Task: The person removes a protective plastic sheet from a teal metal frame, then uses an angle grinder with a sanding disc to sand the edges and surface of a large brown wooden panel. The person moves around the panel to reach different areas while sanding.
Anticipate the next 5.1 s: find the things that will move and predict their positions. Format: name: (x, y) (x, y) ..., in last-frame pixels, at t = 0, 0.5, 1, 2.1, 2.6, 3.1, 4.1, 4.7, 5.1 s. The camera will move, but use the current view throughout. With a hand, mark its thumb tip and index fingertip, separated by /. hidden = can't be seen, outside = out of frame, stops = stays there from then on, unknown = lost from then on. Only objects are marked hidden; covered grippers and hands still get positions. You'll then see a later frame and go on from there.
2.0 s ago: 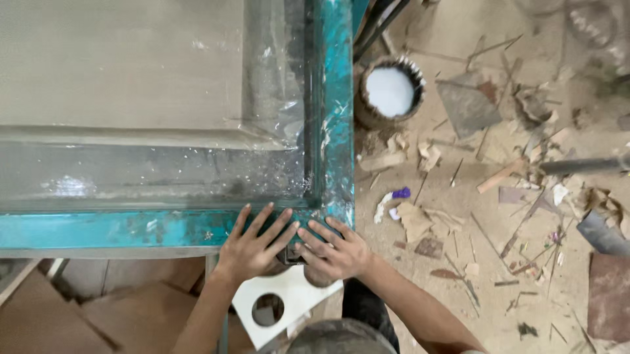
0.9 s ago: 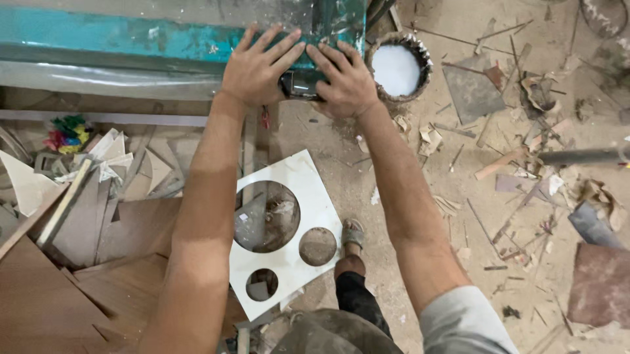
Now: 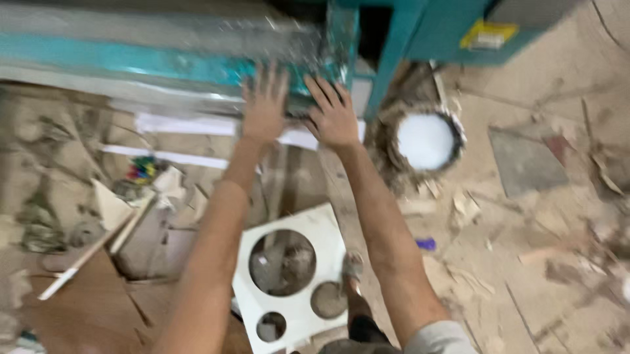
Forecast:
teal metal sliding frame with plastic sheet: (177, 47) (185, 40) (258, 29) stops
left hand: (306, 115)/(297, 55) (316, 60)/(316, 9) (293, 25)/(287, 26) (308, 16)/(330, 28) (308, 237)/(299, 226) (390, 242)/(385, 225) (490, 220)/(475, 212) (522, 293)/(512, 278) (529, 304)/(524, 295)
right hand: (292, 120)/(305, 106) (310, 61)/(314, 36) (338, 66)/(348, 62) (428, 283)/(423, 278) (438, 330)/(430, 326) outside outside outside outside

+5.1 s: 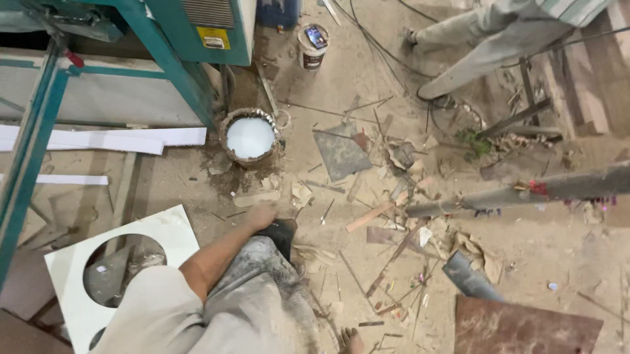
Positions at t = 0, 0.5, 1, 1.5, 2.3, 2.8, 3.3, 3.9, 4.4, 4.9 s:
left hand: (280, 214)/(281, 211) (300, 224)/(293, 221) (419, 232)/(408, 229) (464, 303)/(458, 297) (493, 334)/(486, 321) (541, 314)/(525, 309) (605, 308)/(588, 299) outside outside outside
right hand: (357, 305)/(349, 304) (364, 316)/(357, 317) outside outside outside outside outside outside unknown

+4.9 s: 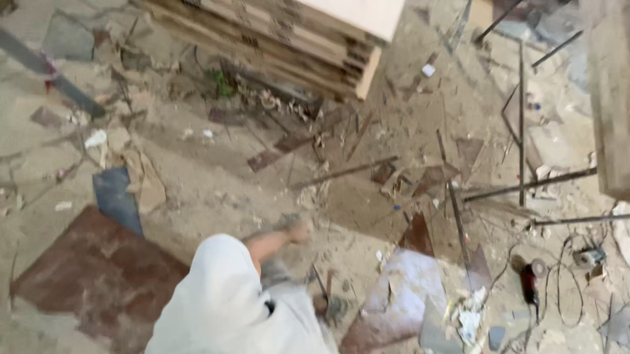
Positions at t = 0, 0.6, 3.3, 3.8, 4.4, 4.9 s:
red angle grinder with blue sanding disc: (530, 281) (530, 281) outside outside outside outside
left hand: (316, 236)/(313, 231) (429, 302)/(420, 293) outside outside outside outside
right hand: (413, 340)/(412, 346) (447, 344)/(447, 337) outside outside outside (392, 350)/(394, 351)

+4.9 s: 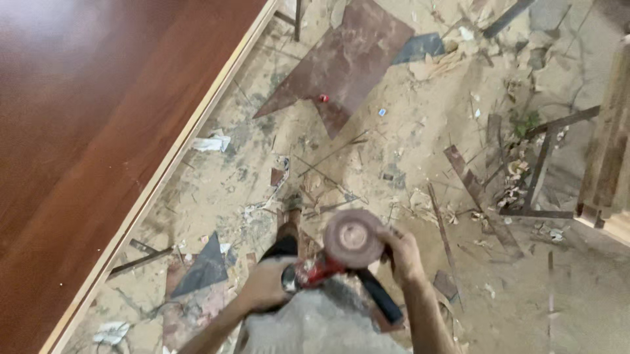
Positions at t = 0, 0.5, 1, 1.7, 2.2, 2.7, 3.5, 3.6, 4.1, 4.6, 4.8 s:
red angle grinder with blue sanding disc: (333, 261) (390, 102) outside outside outside outside outside outside outside outside outside
left hand: (301, 288)/(301, 262) (381, 121)/(376, 110) outside/(433, 8) outside outside outside outside outside outside outside outside
right hand: (383, 231)/(377, 236) (405, 127)/(389, 123) outside outside outside outside outside outside outside outside outside

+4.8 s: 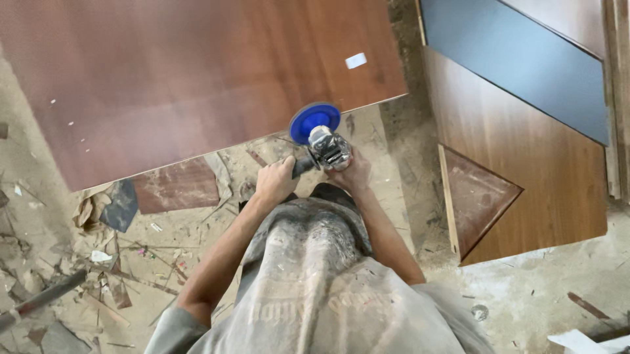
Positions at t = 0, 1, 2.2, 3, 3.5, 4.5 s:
red angle grinder with blue sanding disc: (326, 145) (162, 195) (392, 134) (276, 160) (172, 188) (202, 188)
left hand: (298, 173)/(292, 167) (165, 222)/(160, 213) (351, 153)/(356, 142) (247, 188)/(243, 179) (151, 219)/(148, 208) (173, 217)/(169, 201)
right hand: (323, 160)/(341, 137) (161, 210)/(169, 185) (375, 152)/(398, 142) (264, 178)/(287, 153) (160, 204)/(176, 180) (186, 202)/(207, 185)

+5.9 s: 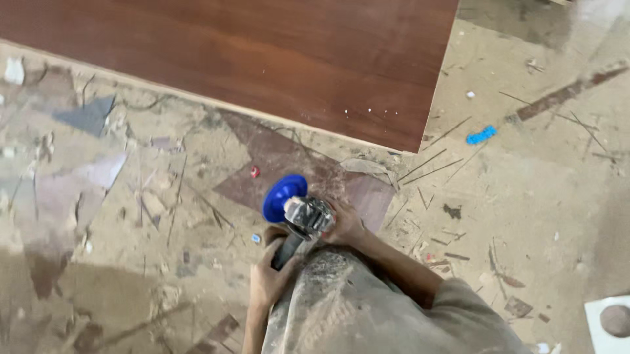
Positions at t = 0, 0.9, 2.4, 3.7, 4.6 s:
red angle grinder with blue sanding disc: (303, 213) (392, 203) (366, 191) (274, 162) (397, 203)
left hand: (298, 256)/(284, 238) (351, 202)/(355, 192) (324, 194)/(331, 181) (242, 177)/(250, 159) (357, 194)/(368, 190)
right hand: (321, 229)/(324, 196) (371, 213)/(389, 209) (346, 190)/(360, 187) (260, 178)/(295, 167) (375, 203)/(391, 204)

